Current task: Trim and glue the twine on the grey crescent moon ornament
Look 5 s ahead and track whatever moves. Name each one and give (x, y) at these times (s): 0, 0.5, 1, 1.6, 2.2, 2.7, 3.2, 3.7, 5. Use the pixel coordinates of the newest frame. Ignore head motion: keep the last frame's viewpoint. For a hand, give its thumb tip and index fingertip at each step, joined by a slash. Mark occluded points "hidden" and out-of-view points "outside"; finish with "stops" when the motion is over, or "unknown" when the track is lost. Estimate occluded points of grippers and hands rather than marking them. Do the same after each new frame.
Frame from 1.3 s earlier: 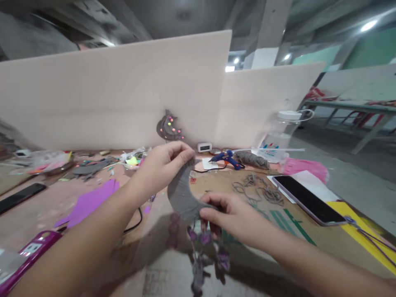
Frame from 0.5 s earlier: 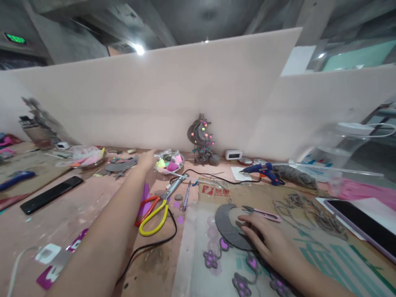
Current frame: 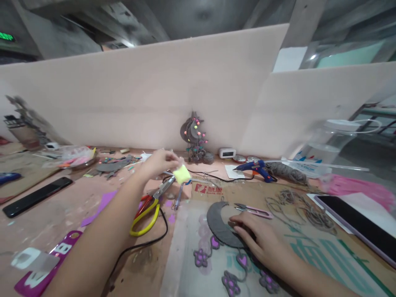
grey crescent moon ornament: (217, 224) (217, 224) (217, 224) (217, 224) (217, 224) (217, 224) (217, 224) (218, 227) (237, 264)
bag of neon yellow clay: (181, 175) (201, 195) stops
bag of purple clay: (166, 164) (166, 164) (173, 162) (176, 162) (178, 162) (206, 200) (201, 210) (201, 210) hidden
left hand: (176, 162)/(176, 161) (170, 156)/(169, 153) (175, 157)/(174, 154) unknown
right hand: (237, 228)/(230, 223) (236, 227)/(230, 225) (237, 229)/(230, 228) (238, 230)/(230, 230) (238, 230)/(231, 230) (237, 229)/(230, 229) (237, 231)/(230, 230) (237, 249)/(233, 231) (293, 247)/(284, 236)

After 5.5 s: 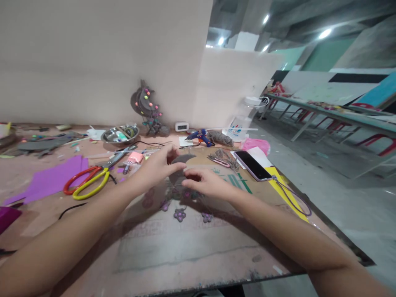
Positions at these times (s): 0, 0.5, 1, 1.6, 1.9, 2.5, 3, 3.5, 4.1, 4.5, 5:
grey crescent moon ornament: (178, 172) (186, 146) (190, 146) (190, 145) (188, 147) (187, 153) (187, 151) (190, 150) (172, 148) (176, 152) (177, 151)
pink thread snips: (220, 162) (220, 162) (220, 162) (220, 162) (220, 162) (220, 162) (220, 162) (220, 162) (220, 162) (215, 158) (218, 135)
left hand: (184, 164)/(179, 158) (189, 166)/(185, 169) (178, 154)/(180, 158) (183, 160)/(182, 161) (182, 162)/(178, 172) (180, 165)/(182, 170) (183, 163)/(185, 165) (173, 162)/(172, 168) (172, 149)/(171, 156) (175, 153)/(172, 161) (175, 154)/(171, 159)
right hand: (183, 179)/(185, 184) (191, 152)/(191, 157) (194, 152)/(196, 161) (195, 151)/(196, 161) (193, 153)/(195, 162) (191, 160)/(190, 161) (192, 158)/(191, 159) (195, 156)/(196, 161) (217, 144)/(214, 145) (218, 161)/(217, 160) (217, 140)/(210, 135)

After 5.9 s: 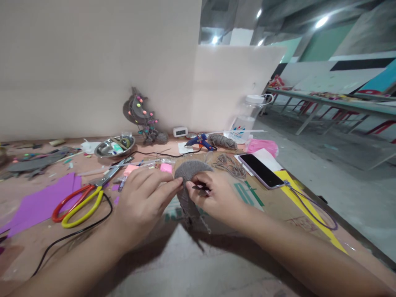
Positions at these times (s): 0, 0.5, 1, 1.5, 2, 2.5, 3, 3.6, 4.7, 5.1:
grey crescent moon ornament: (184, 176) (182, 180) (183, 180) (179, 184) (184, 178) (183, 178) (184, 171) (179, 161) (203, 135) (168, 165)
pink thread snips: (201, 187) (204, 184) (197, 194) (197, 192) (201, 187) (204, 184) (208, 177) (200, 180) (232, 157) (197, 187)
left hand: (173, 189)/(181, 182) (162, 172)/(164, 180) (173, 186)/(181, 180) (160, 172)/(164, 178) (175, 185)/(181, 178) (168, 175)/(169, 175) (183, 185)/(181, 191) (174, 185)/(180, 180) (160, 164)/(165, 152) (167, 169)/(170, 166)
right hand: (190, 187)/(194, 194) (192, 183)/(198, 192) (186, 190)/(189, 198) (188, 191)/(190, 196) (191, 184)/(196, 191) (193, 182)/(199, 190) (193, 170)/(200, 182) (185, 179)/(196, 190) (212, 153)/(216, 162) (188, 183)/(185, 184)

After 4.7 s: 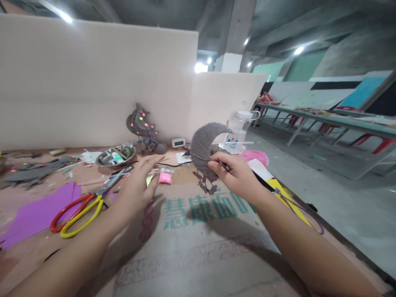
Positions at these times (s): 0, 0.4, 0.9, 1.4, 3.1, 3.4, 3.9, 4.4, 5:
grey crescent moon ornament: (200, 148) (171, 173) (183, 198) (183, 199) (177, 185) stops
bag of purple clay: hidden hidden (142, 196) (142, 196) (167, 193) (169, 189) (170, 192) (170, 191) (172, 196)
pink thread snips: (224, 166) (196, 191) (208, 168) (204, 174) (209, 175) stops
left hand: (162, 173)/(166, 162) (168, 176)/(171, 174) (183, 195)/(182, 196) (177, 198)/(178, 190) (171, 201)/(169, 207) (173, 200)/(171, 206) (169, 202)/(168, 208) (174, 207)/(173, 216) (170, 206)/(165, 217)
right hand: (208, 163)/(211, 170) (186, 190)/(184, 191) (199, 172)/(198, 173) (206, 176)/(202, 170) (170, 197)/(174, 202) (173, 197)/(175, 203) (175, 200)/(178, 205) (172, 205)/(178, 209) (174, 205)/(179, 211)

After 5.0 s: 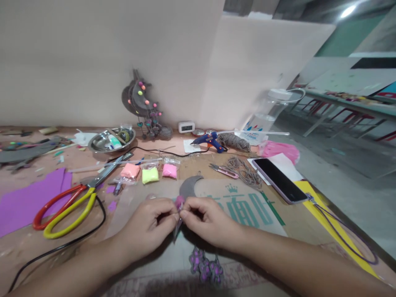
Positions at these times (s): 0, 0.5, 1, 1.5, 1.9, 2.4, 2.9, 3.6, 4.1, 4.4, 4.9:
bag of purple clay: (179, 204) (177, 204) (177, 196) (178, 200) (176, 201) (178, 207) (178, 208) (175, 210) (175, 216) (170, 211) (161, 197)
small lump of purple clay: hidden hidden hidden hidden hidden hidden hidden hidden hidden (187, 207) (212, 180)
left hand: (176, 213)/(169, 229) (172, 207)/(167, 221) (176, 210)/(173, 220) (179, 209)/(182, 189) (179, 209)/(180, 193) (181, 214)/(183, 201) (182, 217)/(184, 199) (183, 210)/(187, 209) (185, 213)/(187, 211) (180, 209)/(177, 216) (170, 194)/(171, 180)
right hand: (181, 214)/(187, 222) (184, 205)/(188, 209) (185, 211)/(178, 210) (196, 200)/(179, 201) (189, 204)/(185, 196) (187, 204)/(184, 200) (187, 205)/(183, 201) (187, 207)/(182, 206) (187, 212)/(182, 210) (186, 208)/(182, 209) (213, 184)/(206, 177)

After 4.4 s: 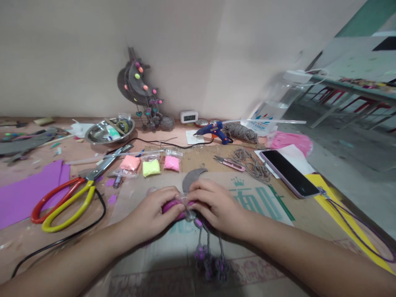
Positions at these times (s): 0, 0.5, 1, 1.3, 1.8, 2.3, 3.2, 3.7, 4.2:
bag of purple clay: (173, 206) (163, 191) (164, 192) (168, 197) (164, 195) stops
small lump of purple clay: (191, 203) (219, 174) (235, 175) (228, 188) (217, 200) (203, 214) (208, 221) (219, 194) (227, 178)
left hand: (183, 204)/(181, 211) (173, 188)/(174, 174) (173, 186)/(174, 171) (177, 198)/(183, 182) (212, 221)/(213, 219) (208, 221)/(202, 219) (213, 226)/(204, 219) (204, 206)/(205, 209) (204, 204)/(206, 210)
right hand: (190, 204)/(185, 205) (220, 179)/(211, 170) (235, 178)/(230, 178) (224, 188)/(226, 193) (210, 236)/(206, 218) (212, 225)/(203, 216) (206, 226)/(202, 222) (225, 180)/(224, 187) (232, 187)/(222, 179)

